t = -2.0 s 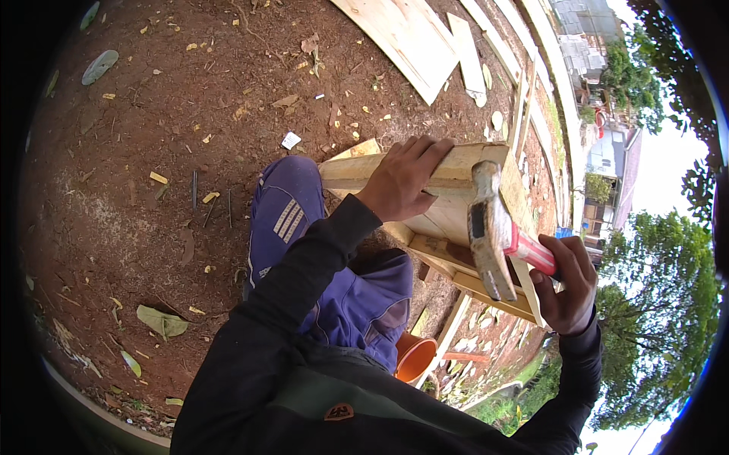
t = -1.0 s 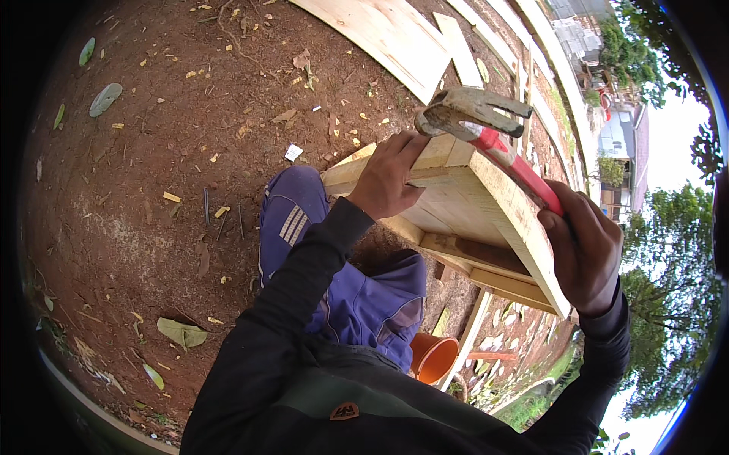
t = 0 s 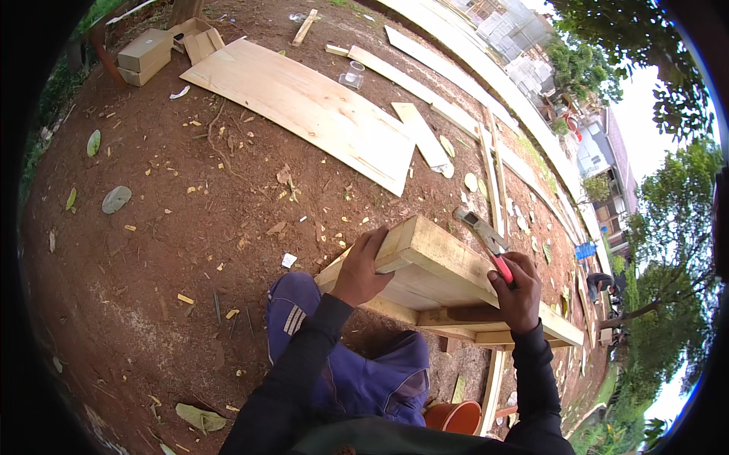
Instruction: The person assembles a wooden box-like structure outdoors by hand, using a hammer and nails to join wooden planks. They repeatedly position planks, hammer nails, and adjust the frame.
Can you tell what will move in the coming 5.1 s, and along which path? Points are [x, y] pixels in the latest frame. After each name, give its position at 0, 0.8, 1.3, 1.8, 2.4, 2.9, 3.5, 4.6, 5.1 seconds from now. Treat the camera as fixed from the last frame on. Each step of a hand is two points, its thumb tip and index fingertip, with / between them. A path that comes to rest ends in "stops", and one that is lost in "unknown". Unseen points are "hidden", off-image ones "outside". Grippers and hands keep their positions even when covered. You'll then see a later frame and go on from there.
claw hammer with red and blue handle: [492, 250] [493, 253] [495, 254] [493, 252] [494, 253] [491, 250] [499, 250] [478, 263] [466, 253]
wooden frame with plywood panel: [439, 290] [422, 292] [418, 288] [417, 291] [419, 291] [416, 290] [418, 291] [438, 283] [468, 302]
long steel nail: [218, 307] [218, 307] [218, 307] [218, 307] [218, 307] [218, 307] [218, 307] [222, 301] [326, 216]
left hand: [393, 271]/[383, 225] [217, 319]/[212, 319] [234, 323]/[227, 321] [227, 329]/[227, 325] [232, 333]/[230, 325] [226, 330]/[225, 329] [217, 311]/[209, 310] [219, 309]/[212, 311] [298, 215]/[299, 206]
right hand: [490, 274]/[496, 258] [489, 274]/[493, 263] [488, 273]/[492, 267] [488, 272]/[493, 269] [488, 272]/[492, 270] [488, 271]/[490, 268] [491, 272]/[495, 263] [479, 279]/[485, 262] [473, 276]/[480, 265]

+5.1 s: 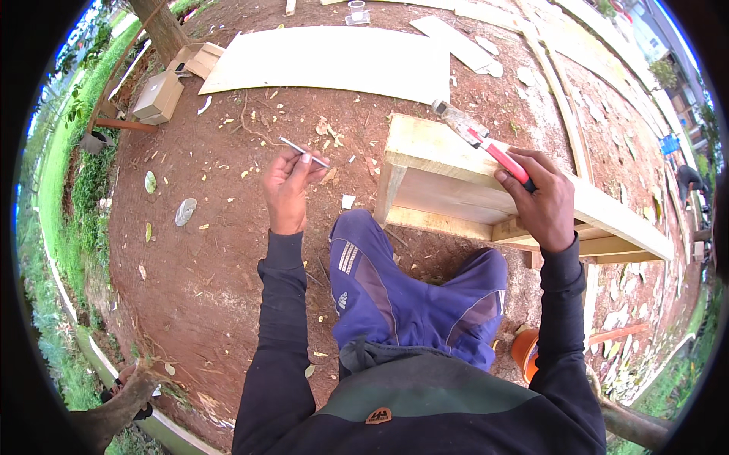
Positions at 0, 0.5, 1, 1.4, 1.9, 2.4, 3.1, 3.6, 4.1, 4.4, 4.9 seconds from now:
claw hammer with red and blue handle: [487, 146] [487, 140] [516, 129] [528, 181] [568, 103] [514, 108] [573, 57] [580, 61] [538, 81] [503, 117] [647, 97]
wooden frame with plywood panel: [490, 205] [512, 211] [520, 217] stops
long steel nail: [303, 152] [386, 103] [396, 99] [397, 94] [402, 93] [408, 100] [408, 99] [404, 98] [409, 103] [407, 97] [406, 97]
left hand: [306, 160]/[308, 152] [387, 111]/[390, 107] [393, 112]/[395, 108] [393, 110]/[396, 107] [395, 111]/[397, 104] [400, 114]/[402, 104] [399, 115]/[399, 105] [398, 116]/[396, 108] [405, 114]/[402, 108] [409, 104]/[403, 104] [405, 104]/[402, 108]
right hand: [502, 172]/[511, 158] [500, 170]/[510, 158] [526, 167]/[530, 169] [544, 230]/[537, 222] [581, 217]/[569, 178] [565, 192]/[575, 205] [619, 161]/[608, 177] [618, 158]/[610, 179] [572, 190]/[580, 201] [550, 195]/[565, 207] [621, 149]/[608, 162]

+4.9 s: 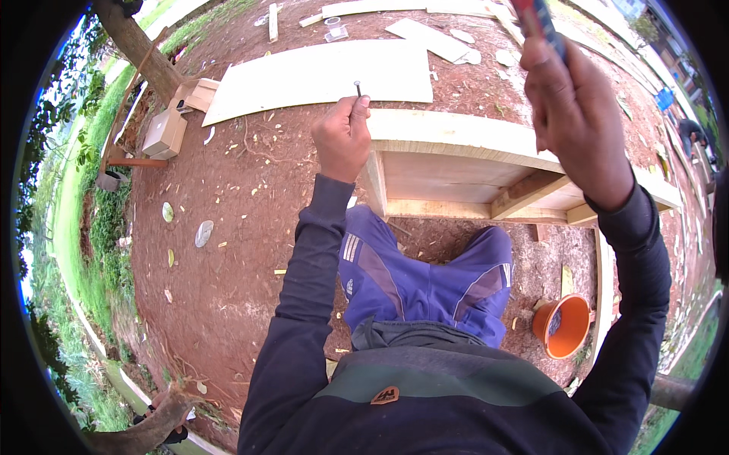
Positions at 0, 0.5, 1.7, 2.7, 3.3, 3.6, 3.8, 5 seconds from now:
claw hammer with red and blue handle: [533, 16] [423, 75] [429, 81] hidden [412, 96] hidden [436, 101] [558, 17]
long steel nail: [359, 93] [361, 94] [364, 110] stops
left hand: [362, 99]/[363, 104] [365, 100]/[364, 102] [387, 148]/[375, 131] [389, 151]/[379, 137] [390, 145]/[378, 132] stops
right hand: [518, 69]/[526, 90] [502, 114]/[518, 120] [483, 152]/[509, 163] [566, 35]/[562, 51] [511, 99]/[516, 106] unknown

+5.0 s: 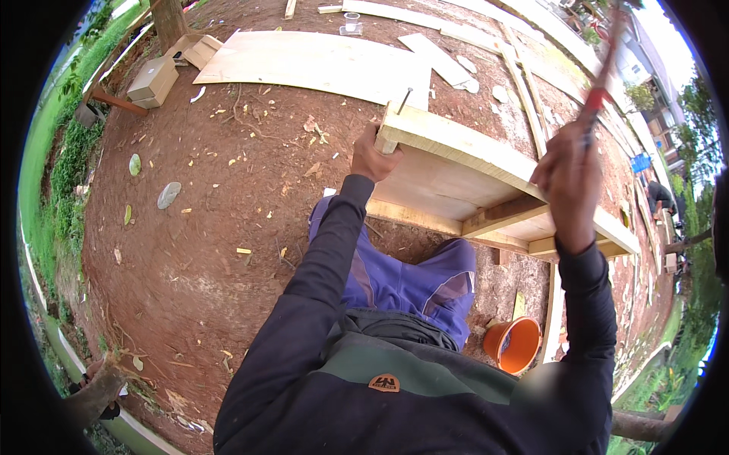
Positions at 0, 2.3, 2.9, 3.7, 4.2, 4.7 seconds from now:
claw hammer with red and blue handle: [599, 89] [659, 162] [621, 104] [501, 168] [572, 156] [600, 133]
left hand: [402, 147]/[391, 130] [398, 142]/[388, 127] [385, 142]/[375, 128] [397, 142]/[386, 126] stops
right hand: [570, 148]/[566, 157] [581, 158]/[590, 151] [600, 135]/[587, 134] [546, 165]/[540, 164] [547, 153]/[538, 175] [560, 134]/[549, 153]

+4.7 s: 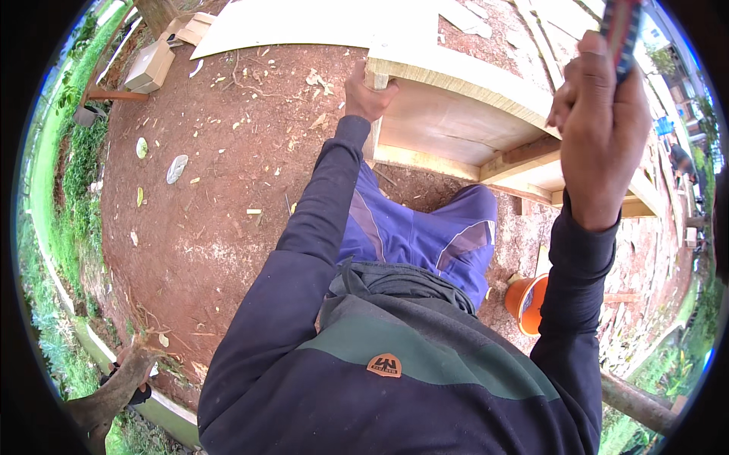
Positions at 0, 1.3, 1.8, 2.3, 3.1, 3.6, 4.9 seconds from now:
claw hammer with red and blue handle: [621, 25] [514, 249] [497, 268] stops
wooden frame with plywood panel: [487, 129] [515, 140] [525, 144] [529, 146] [528, 203] [530, 197] [593, 186]
left hand: [395, 80]/[384, 64] [341, 80]/[333, 62] [358, 38]/[363, 35] [366, 46]/[370, 44] [335, 161]/[340, 142] [348, 146]/[354, 132] [232, 96]/[252, 100]
right hand: [574, 43]/[566, 70] [494, 271]/[500, 275] [511, 204]/[515, 201] [577, 160]/[574, 157] [567, 241]/[567, 226] [603, 250]/[602, 227] [650, 204]/[650, 192]

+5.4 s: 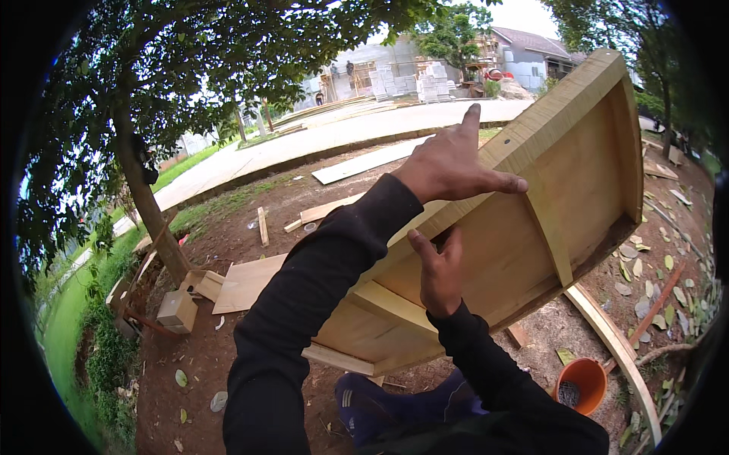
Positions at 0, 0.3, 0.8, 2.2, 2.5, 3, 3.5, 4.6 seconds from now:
wooden frame with plywood panel: [484, 245] [494, 228] [457, 238] [414, 278] [404, 298] [404, 308] [390, 317] [459, 311]
left hand: [512, 188]/[464, 116] [505, 173]/[468, 147] [419, 155]/[390, 136] [321, 334]/[336, 316] [347, 340]/[358, 335] [342, 403]/[338, 406] [340, 346]/[344, 348] [284, 285]/[283, 288]
right hand: [414, 231]/[430, 215] [401, 257]/[407, 231] [506, 340]/[494, 324] [493, 262]/[518, 225] [448, 283]/[478, 251] [401, 298]/[424, 272] [410, 303]/[423, 276] [489, 276]/[487, 284]

